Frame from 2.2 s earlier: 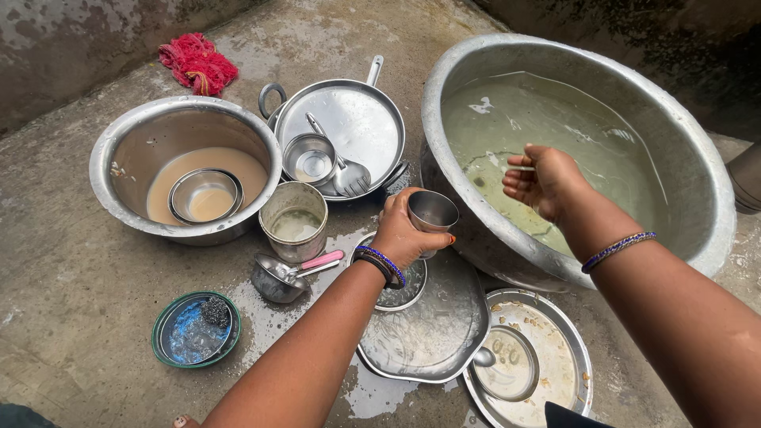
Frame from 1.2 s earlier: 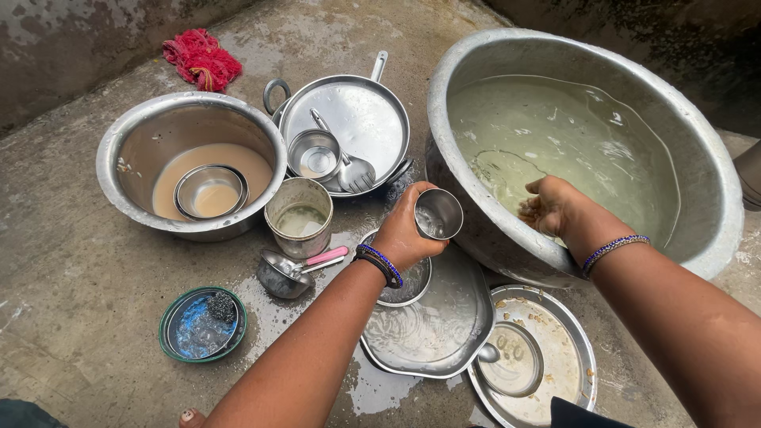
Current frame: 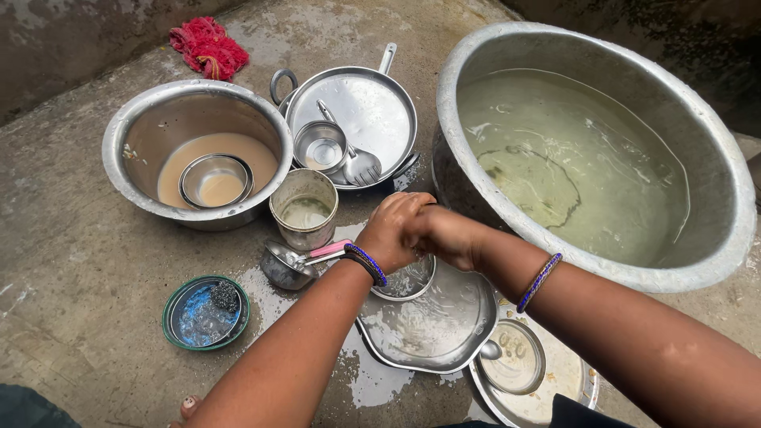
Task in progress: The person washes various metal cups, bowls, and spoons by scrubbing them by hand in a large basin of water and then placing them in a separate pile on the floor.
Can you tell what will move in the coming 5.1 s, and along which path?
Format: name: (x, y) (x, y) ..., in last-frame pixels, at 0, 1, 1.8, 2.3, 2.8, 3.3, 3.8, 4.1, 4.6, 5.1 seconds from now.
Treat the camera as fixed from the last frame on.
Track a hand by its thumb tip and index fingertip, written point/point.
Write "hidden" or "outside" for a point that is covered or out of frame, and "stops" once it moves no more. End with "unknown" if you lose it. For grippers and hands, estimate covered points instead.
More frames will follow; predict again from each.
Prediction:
small steel cup: hidden (423, 223) (417, 188) (466, 150) (519, 209) (557, 127) (437, 161) (290, 211) outside outside
left hand: (419, 254)/(434, 207) (395, 184)/(422, 208) (386, 172)/(411, 183) (412, 157)/(417, 144) (457, 216)/(451, 196) (447, 201)/(445, 195) (448, 136)/(405, 152) (323, 193)/(280, 145) outside outside
right hand: (402, 263)/(399, 254) (523, 153)/(510, 160) (421, 227)/(417, 170) (463, 166)/(468, 155) (509, 228)/(519, 188) (582, 108)/(539, 121) (435, 175)/(437, 140) (321, 222)/(310, 161) (141, 364)/(130, 322) outside/(53, 395)

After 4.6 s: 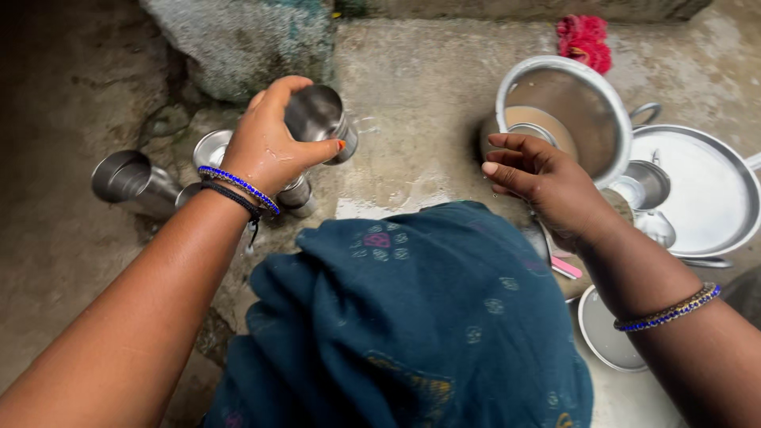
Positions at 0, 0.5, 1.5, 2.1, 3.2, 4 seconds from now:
small steel cup: (320, 121) (281, 142) (227, 172) (218, 161) (175, 207) (147, 194)
left hand: (339, 153)/(311, 86) (236, 187)/(179, 142) (282, 185)/(246, 146) (282, 180)/(241, 134) (227, 213)/(165, 187) (345, 160)/(354, 130)
right hand: (491, 168)/(488, 140) (395, 158)/(401, 143) (385, 149)/(388, 146) (383, 155)/(387, 148) (369, 152)/(373, 144) (411, 161)/(400, 140)

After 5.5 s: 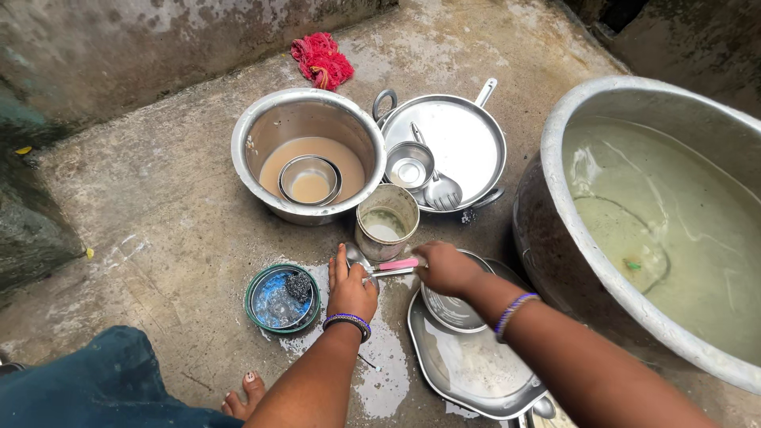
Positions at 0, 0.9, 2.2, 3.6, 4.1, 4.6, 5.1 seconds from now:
pair of spoons, one pink-handled: (388, 267) (384, 255) (486, 260) (498, 254) (489, 237) (488, 222) (466, 224)
small steel bowl: (357, 269) (357, 280) (388, 272) stops
left hand: (370, 281)/(365, 275) (346, 289)/(340, 267) (502, 239)/(499, 224) (508, 213)/(514, 226) (512, 223)/(520, 227) (492, 193)/(506, 197) (469, 188)/(483, 195)
right hand: (418, 271)/(414, 251) (405, 274)/(397, 265) (601, 234)/(583, 241) (521, 196)/(509, 190) (521, 182)/(521, 182) (501, 211)/(495, 212) (484, 240)/(473, 252)

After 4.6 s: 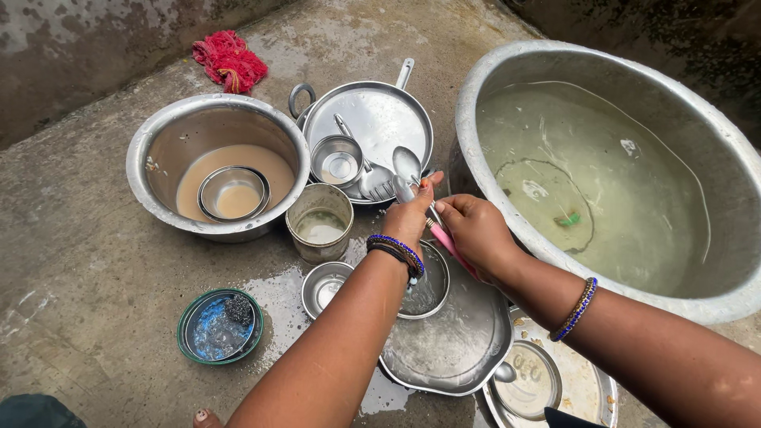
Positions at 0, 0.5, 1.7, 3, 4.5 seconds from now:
pair of spoons, one pink-handled: (428, 212) (408, 218) (431, 229) (467, 165) (464, 200)
left hand: (428, 181)/(443, 182) (405, 179)/(420, 184) (441, 204)/(437, 206) (483, 204)/(463, 168) (444, 160)/(452, 169)
right hand: (437, 199)/(432, 201) (426, 232)/(418, 246) (559, 199)/(544, 209) (485, 165)/(454, 187) (457, 209)/(454, 222)

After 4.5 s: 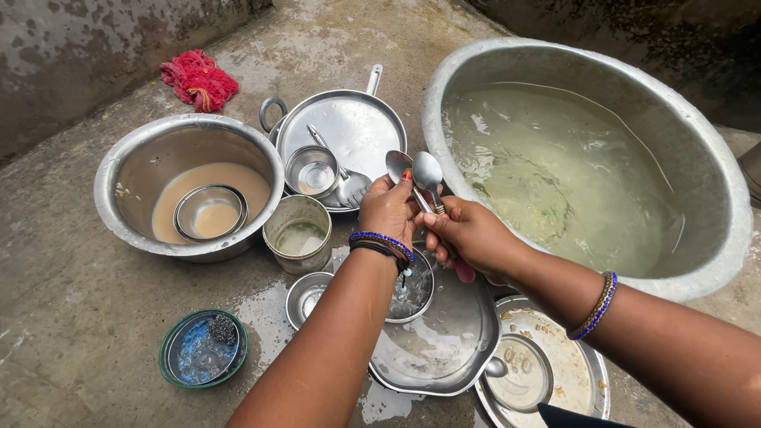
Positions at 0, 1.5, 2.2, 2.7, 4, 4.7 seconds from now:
pair of spoons, one pink-handled: (433, 204) (385, 209) (400, 190) (525, 163) (299, 172) outside
left hand: (409, 168)/(418, 175) (361, 168)/(374, 185) (396, 173)/(391, 158) (428, 194)/(421, 190) (304, 163)/(324, 182) outside
right hand: (426, 214)/(425, 227) (401, 218)/(412, 246) (405, 224)/(404, 237) (524, 185)/(523, 197) (335, 204)/(324, 226) outside

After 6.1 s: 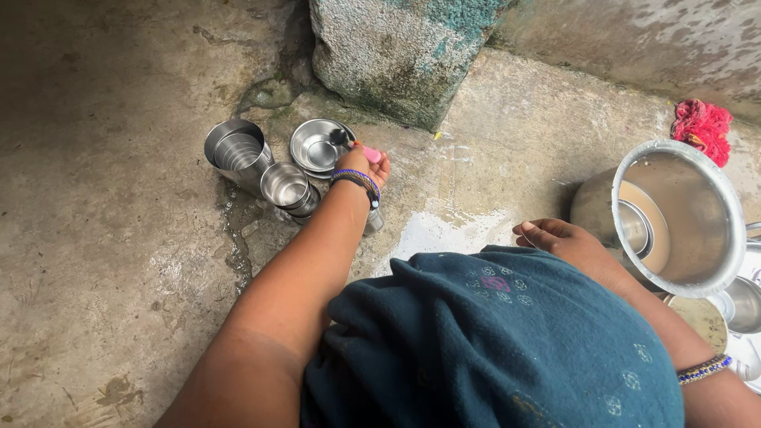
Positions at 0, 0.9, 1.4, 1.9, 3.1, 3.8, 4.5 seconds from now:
small steel bowl: hidden hidden hidden hidden (612, 340) (696, 379) outside
left hand: (375, 155)/(368, 147) (355, 139)/(360, 142) (356, 148)/(356, 146) (344, 123)/(348, 139) (616, 407)/(609, 396) (655, 384)/(646, 377) outside
right hand: (528, 225)/(518, 233) (534, 184)/(514, 188) (484, 150)/(463, 144) (482, 177)/(468, 173) outside outside outside

